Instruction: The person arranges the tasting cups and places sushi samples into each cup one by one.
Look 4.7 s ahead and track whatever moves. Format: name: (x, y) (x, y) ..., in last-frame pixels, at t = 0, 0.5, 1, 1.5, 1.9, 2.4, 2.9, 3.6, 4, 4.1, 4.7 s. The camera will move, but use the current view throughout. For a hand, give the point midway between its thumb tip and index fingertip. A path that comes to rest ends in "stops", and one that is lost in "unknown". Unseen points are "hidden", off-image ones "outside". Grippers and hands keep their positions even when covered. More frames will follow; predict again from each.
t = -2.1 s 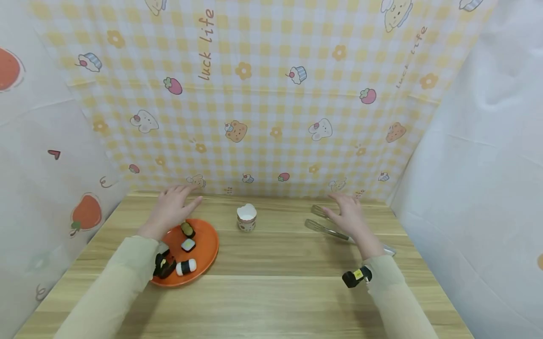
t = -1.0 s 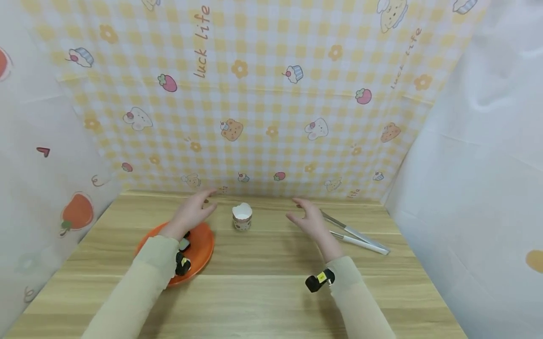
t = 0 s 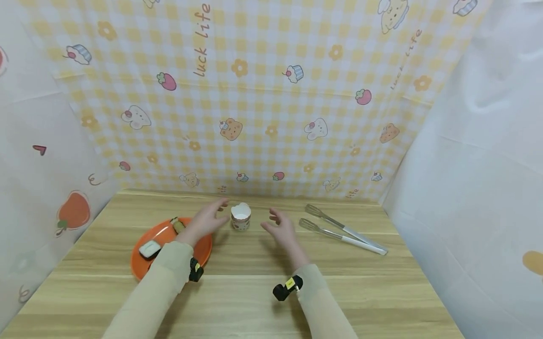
pink paper tasting cup: (241, 214) (241, 214) (241, 213) (242, 213) (243, 213) (243, 213) (246, 212) (254, 217) (258, 222) (259, 223) (262, 228)
stack of patterned paper tasting cups: (241, 221) (241, 221) (242, 220) (243, 220) (244, 219) (244, 219) (247, 218) (255, 222) (259, 227) (260, 228) (264, 233)
left hand: (226, 208) (228, 210) (230, 212) (233, 213) (236, 213) (235, 213) (240, 211) (248, 219) (249, 227) (249, 228) (250, 234)
right hand: (262, 216) (250, 220) (242, 221) (242, 221) (242, 221) (242, 221) (244, 218) (250, 221) (254, 227) (255, 227) (258, 234)

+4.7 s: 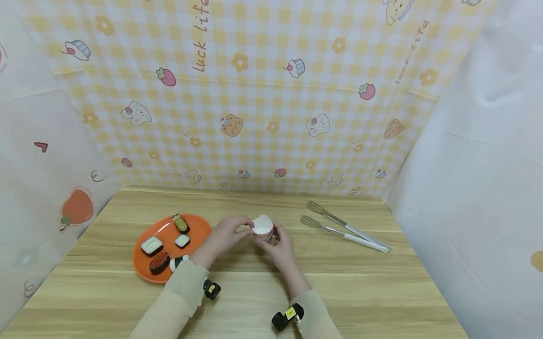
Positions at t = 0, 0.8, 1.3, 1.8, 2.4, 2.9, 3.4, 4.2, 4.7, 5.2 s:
pink paper tasting cup: (263, 226) (265, 226) (263, 219) (255, 216) (246, 217) (240, 220) (238, 222) stops
stack of patterned paper tasting cups: (265, 231) (269, 235) (272, 234) (275, 233) stops
left hand: (251, 232) (251, 231) (249, 225) (242, 223) (234, 225) (229, 226) (226, 229) (226, 229) (226, 225) (229, 220)
right hand: (259, 231) (263, 234) (267, 234) (271, 234) stops

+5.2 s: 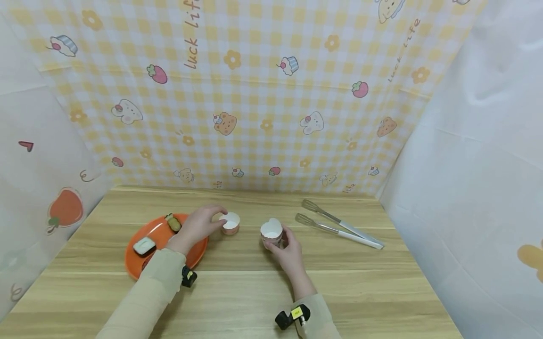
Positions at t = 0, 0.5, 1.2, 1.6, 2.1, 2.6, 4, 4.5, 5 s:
left hand: (223, 219) (229, 218) (242, 221) (250, 226) (257, 230) (261, 234) stops

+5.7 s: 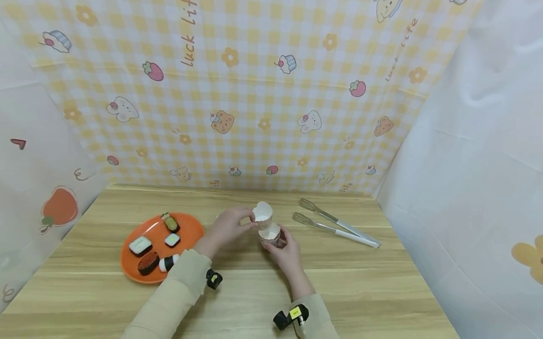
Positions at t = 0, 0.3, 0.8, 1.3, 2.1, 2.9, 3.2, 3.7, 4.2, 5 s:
paper tasting cup with raised tab: (263, 215) (259, 214) (254, 214) (251, 214) (250, 220) stops
left hand: (253, 227) (249, 226) (245, 225) (243, 225) (241, 229) (242, 233) (242, 234) (243, 232) (242, 229) (246, 225)

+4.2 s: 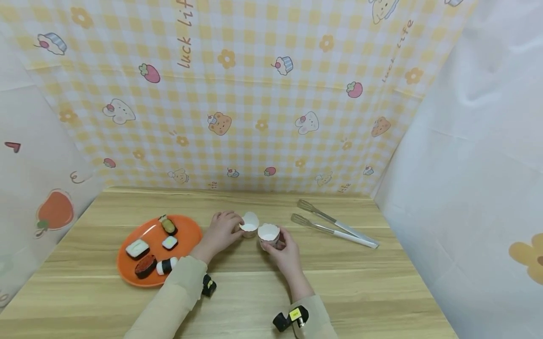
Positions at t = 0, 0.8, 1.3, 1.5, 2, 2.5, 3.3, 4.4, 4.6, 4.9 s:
left hand: (241, 231) (244, 227) (251, 228) (254, 229) (260, 239) (261, 244) stops

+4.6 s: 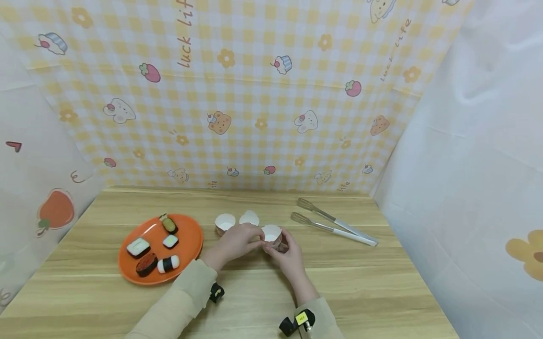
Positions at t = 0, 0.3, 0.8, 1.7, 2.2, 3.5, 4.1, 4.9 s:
pink scalloped paper tasting cup: (271, 234) (273, 235) (273, 233) (273, 223) (272, 219) (272, 223) stops
stack of patterned paper tasting cups: (273, 239) (275, 241) (275, 244) (274, 244) (275, 246) (276, 250) stops
left hand: (261, 245) (262, 244) (262, 239) (264, 231) (262, 226) (264, 231) stops
right hand: (268, 239) (270, 240) (271, 241) (272, 243) (272, 245) (274, 251) stops

